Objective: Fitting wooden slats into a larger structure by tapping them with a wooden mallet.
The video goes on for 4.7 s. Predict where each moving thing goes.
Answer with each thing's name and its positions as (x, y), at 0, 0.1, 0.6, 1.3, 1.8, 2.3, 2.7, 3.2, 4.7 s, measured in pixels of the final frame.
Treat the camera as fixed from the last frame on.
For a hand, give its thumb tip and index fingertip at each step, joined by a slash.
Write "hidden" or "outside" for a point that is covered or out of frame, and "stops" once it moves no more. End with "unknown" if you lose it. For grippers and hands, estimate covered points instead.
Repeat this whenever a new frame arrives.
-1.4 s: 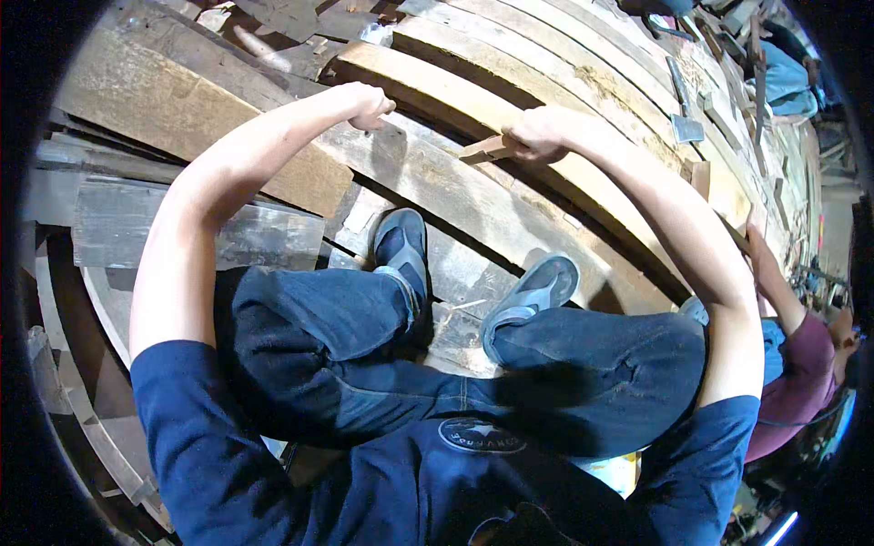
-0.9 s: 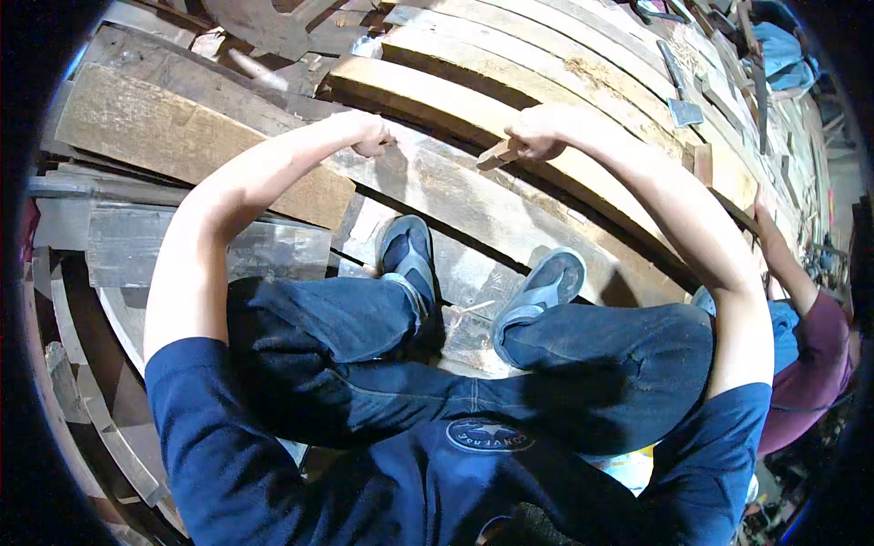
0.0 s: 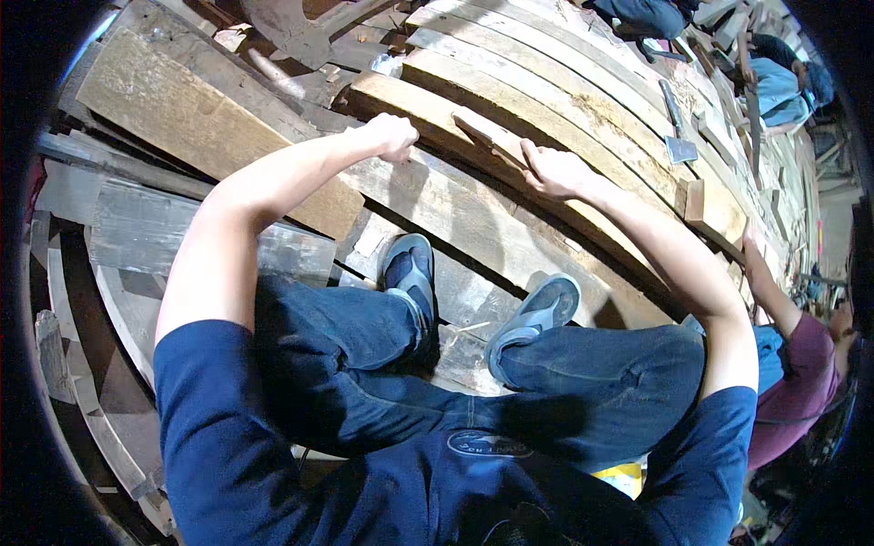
left hand: (401, 150)/(400, 145) (410, 137)/(403, 132) (422, 118)/(412, 127) (402, 110)/(397, 108) (420, 119)/(412, 112) (413, 128)/(417, 118) (417, 112)/(415, 103) (423, 127)/(422, 114) (416, 126)/(425, 115)
right hand: (525, 172)/(528, 146) (525, 174)/(529, 150) (530, 175)/(530, 149) (538, 177)/(535, 152) (541, 181)/(538, 157) stops

